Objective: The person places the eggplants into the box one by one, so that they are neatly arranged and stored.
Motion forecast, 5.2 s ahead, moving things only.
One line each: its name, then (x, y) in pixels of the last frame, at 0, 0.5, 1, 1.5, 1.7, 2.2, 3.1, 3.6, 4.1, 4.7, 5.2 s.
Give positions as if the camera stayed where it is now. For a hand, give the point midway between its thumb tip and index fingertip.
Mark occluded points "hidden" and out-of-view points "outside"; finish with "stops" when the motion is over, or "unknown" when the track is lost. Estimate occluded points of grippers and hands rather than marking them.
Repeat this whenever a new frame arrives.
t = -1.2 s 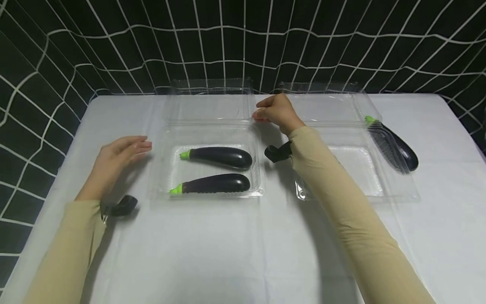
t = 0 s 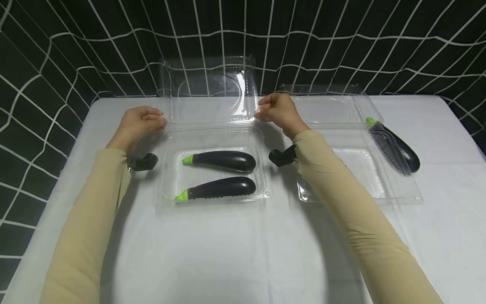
left hand: (182, 122) (180, 122) (181, 121) (180, 114) (179, 107) (177, 106) (177, 105) (172, 93) (169, 103) (169, 117) (171, 122)
right hand: (267, 115) (270, 114) (269, 107) (270, 106) (270, 106) (270, 103) (274, 82) (274, 84) (276, 92) (280, 107) (282, 115)

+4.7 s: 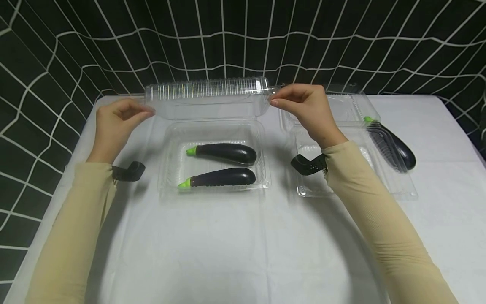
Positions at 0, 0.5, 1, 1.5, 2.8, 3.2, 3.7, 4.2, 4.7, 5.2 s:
clear plastic clamshell box: (213, 137) (215, 138) (215, 143) (215, 146) (215, 151) (216, 151) (216, 151) (212, 149) (210, 147) (210, 144)
left hand: (172, 115) (174, 120) (170, 128) (174, 143) (178, 179) (178, 180) (183, 187) (180, 182) (179, 178) (178, 174)
right hand: (279, 106) (282, 113) (282, 122) (283, 139) (280, 169) (280, 170) (279, 171) (275, 172) (273, 169) (273, 166)

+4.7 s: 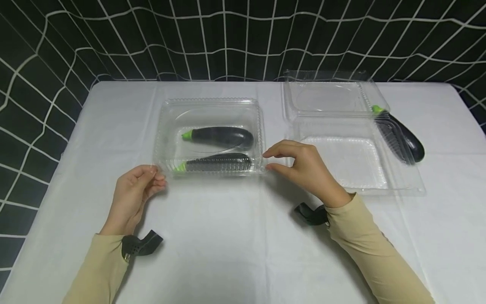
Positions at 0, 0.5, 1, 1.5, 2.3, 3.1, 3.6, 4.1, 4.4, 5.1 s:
left hand: (178, 169) (176, 165) (186, 173) (234, 196) (313, 196) (310, 183) (317, 170) (318, 164) unknown
right hand: (275, 161) (276, 158) (286, 157) (309, 153) (360, 140) (402, 133) (412, 132) (443, 136) (434, 142) (409, 142)

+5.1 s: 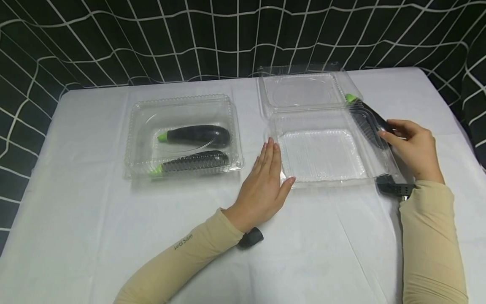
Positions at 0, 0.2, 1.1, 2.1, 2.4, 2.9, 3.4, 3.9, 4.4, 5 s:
purple eggplant with green stem: (373, 122) (373, 122) (388, 112) (392, 106) (380, 111) (359, 128) (341, 145) (330, 161) (327, 168) (326, 165)
right hand: (381, 129) (381, 130) (396, 125) (405, 119) (395, 123) (379, 134) (362, 147) (349, 156) (347, 161) (349, 157)

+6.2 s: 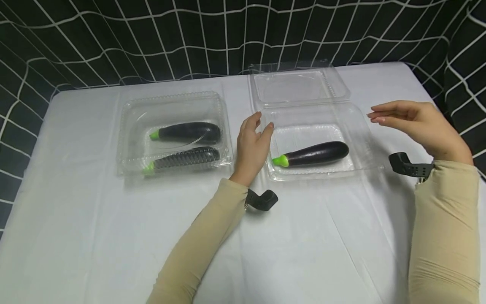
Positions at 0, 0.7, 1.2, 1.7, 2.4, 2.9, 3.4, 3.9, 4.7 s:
clear plastic clamshell box: (309, 122) (314, 117) (315, 122) (313, 122) (316, 124) (318, 121) (319, 119) (319, 118) (321, 121)
left hand: (274, 121) (274, 113) (275, 112) (270, 104) (272, 108) (272, 109) (271, 108) (270, 95) (273, 82)
right hand: (371, 120) (361, 107) (361, 114) (355, 100) (352, 101) (358, 100) (360, 99) (364, 101) (361, 103)

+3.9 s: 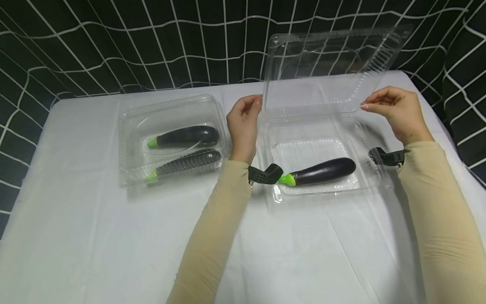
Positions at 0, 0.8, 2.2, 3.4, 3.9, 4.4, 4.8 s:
clear plastic clamshell box: (319, 126) (321, 129) (316, 130) (320, 150) (313, 156) (312, 158) (308, 162)
left hand: (270, 104) (273, 91) (268, 99) (270, 152) (271, 175) (269, 186) (278, 207)
right hand: (363, 109) (360, 111) (396, 73) (394, 140) (376, 158) (375, 163) (375, 164)

